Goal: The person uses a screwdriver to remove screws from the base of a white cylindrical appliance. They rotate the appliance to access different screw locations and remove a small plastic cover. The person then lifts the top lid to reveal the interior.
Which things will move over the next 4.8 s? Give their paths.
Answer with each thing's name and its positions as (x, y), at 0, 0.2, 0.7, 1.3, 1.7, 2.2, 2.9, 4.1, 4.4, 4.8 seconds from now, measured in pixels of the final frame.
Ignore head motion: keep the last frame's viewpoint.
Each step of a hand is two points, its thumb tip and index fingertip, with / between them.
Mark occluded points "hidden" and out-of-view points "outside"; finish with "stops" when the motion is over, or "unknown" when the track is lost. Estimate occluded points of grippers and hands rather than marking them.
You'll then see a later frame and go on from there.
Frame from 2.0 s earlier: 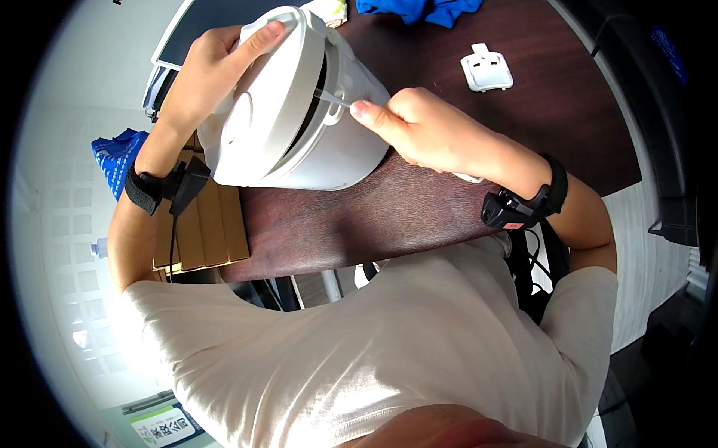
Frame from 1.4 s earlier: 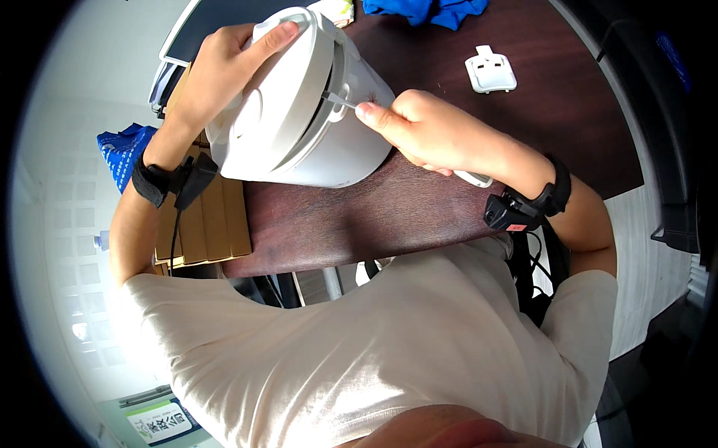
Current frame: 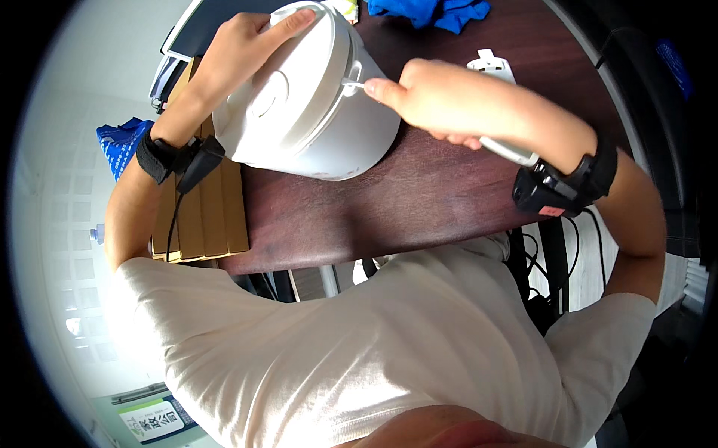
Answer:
flat screwdriver with grey and white handle: (362, 85) (362, 82) (364, 86) (365, 74) (454, 9) (377, 79) (377, 77) (359, 84) (359, 74) (360, 52)
left hand: (306, 18)/(278, 46) (307, 18)/(280, 44) (312, 16)/(284, 40) (313, 15)/(282, 44) (318, 25)/(288, 44) (317, 21)/(286, 45) (317, 15)/(286, 44) (308, 7)/(282, 42) stops
right hand: (367, 85)/(434, 122) (368, 81)/(435, 115) (366, 83)/(436, 119) (371, 82)/(419, 83) (450, 20)/(476, 31) (380, 88)/(427, 89) (383, 86)/(422, 86) (364, 100)/(408, 108) (376, 82)/(408, 80) (375, 60)/(410, 56)

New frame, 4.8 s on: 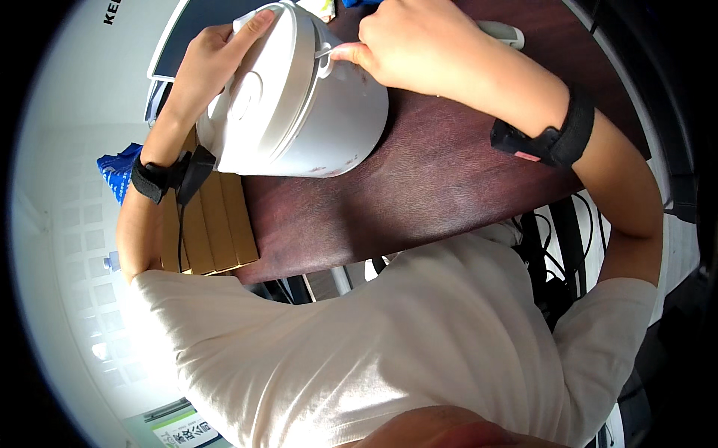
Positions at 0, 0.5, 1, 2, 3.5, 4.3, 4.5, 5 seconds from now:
white rice cooker with hinged lid: (294, 95) (290, 98) (282, 97) (286, 99) (269, 126) (257, 128) (259, 127) (266, 125)
flat screwdriver with grey and white handle: (330, 52) (323, 57) (325, 72) (325, 63) (338, 75) (331, 107) (334, 118) (320, 129)
left hand: (270, 21)/(249, 54) (269, 19)/(253, 52) (265, 21)/(251, 55) (275, 24)/(253, 52) (260, 24)/(239, 68) (265, 175)/(214, 85) (265, 170)/(231, 98) (275, 162)/(239, 97)
right hand: (347, 58)/(385, 46) (336, 60)/(378, 48) (342, 79)/(387, 81) (333, 64)/(374, 44) (345, 91)/(393, 77) (330, 124)/(386, 118) (337, 133)/(390, 127) (329, 141)/(371, 137)

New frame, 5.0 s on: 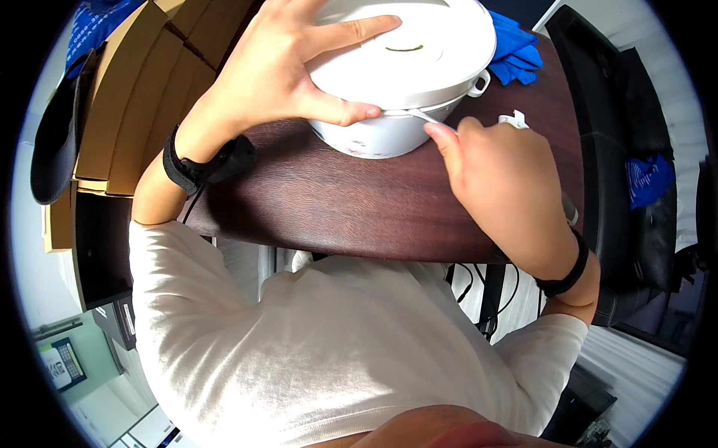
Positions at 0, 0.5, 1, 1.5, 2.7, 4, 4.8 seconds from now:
white rice cooker with hinged lid: (393, 73) (397, 72) (397, 70) (397, 70) (390, 53) (370, 54) (382, 51)
flat screwdriver with grey and white handle: (429, 119) (424, 114) (424, 115) (418, 115) (540, 46) (523, 61) (484, 24)
left hand: (362, 113)/(387, 21) (381, 107)/(392, 21) (376, 115)/(416, 13) (364, 114)/(409, 18) outside outside outside
right hand: (434, 136)/(473, 161) (434, 133)/(469, 150) (430, 128)/(469, 146) (429, 131)/(464, 146) (536, 47)/(539, 99) outside/(504, 19) (494, 36)/(482, 71)

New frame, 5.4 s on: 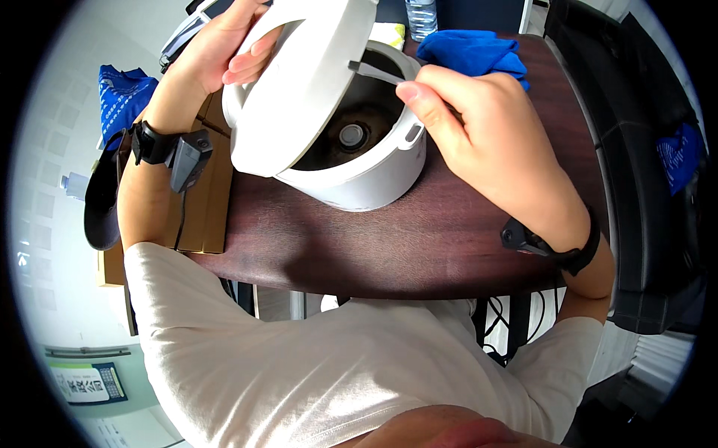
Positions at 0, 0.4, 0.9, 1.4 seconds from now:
flat screwdriver with grey and white handle: (393, 80) (400, 82) (411, 83) (401, 99)
left hand: outside/(251, 53) outside/(251, 50) outside/(268, 48) outside/(272, 54)
right hand: (406, 93)/(426, 106) (410, 93)/(436, 110) (420, 97)/(455, 106) (416, 119)/(446, 130)

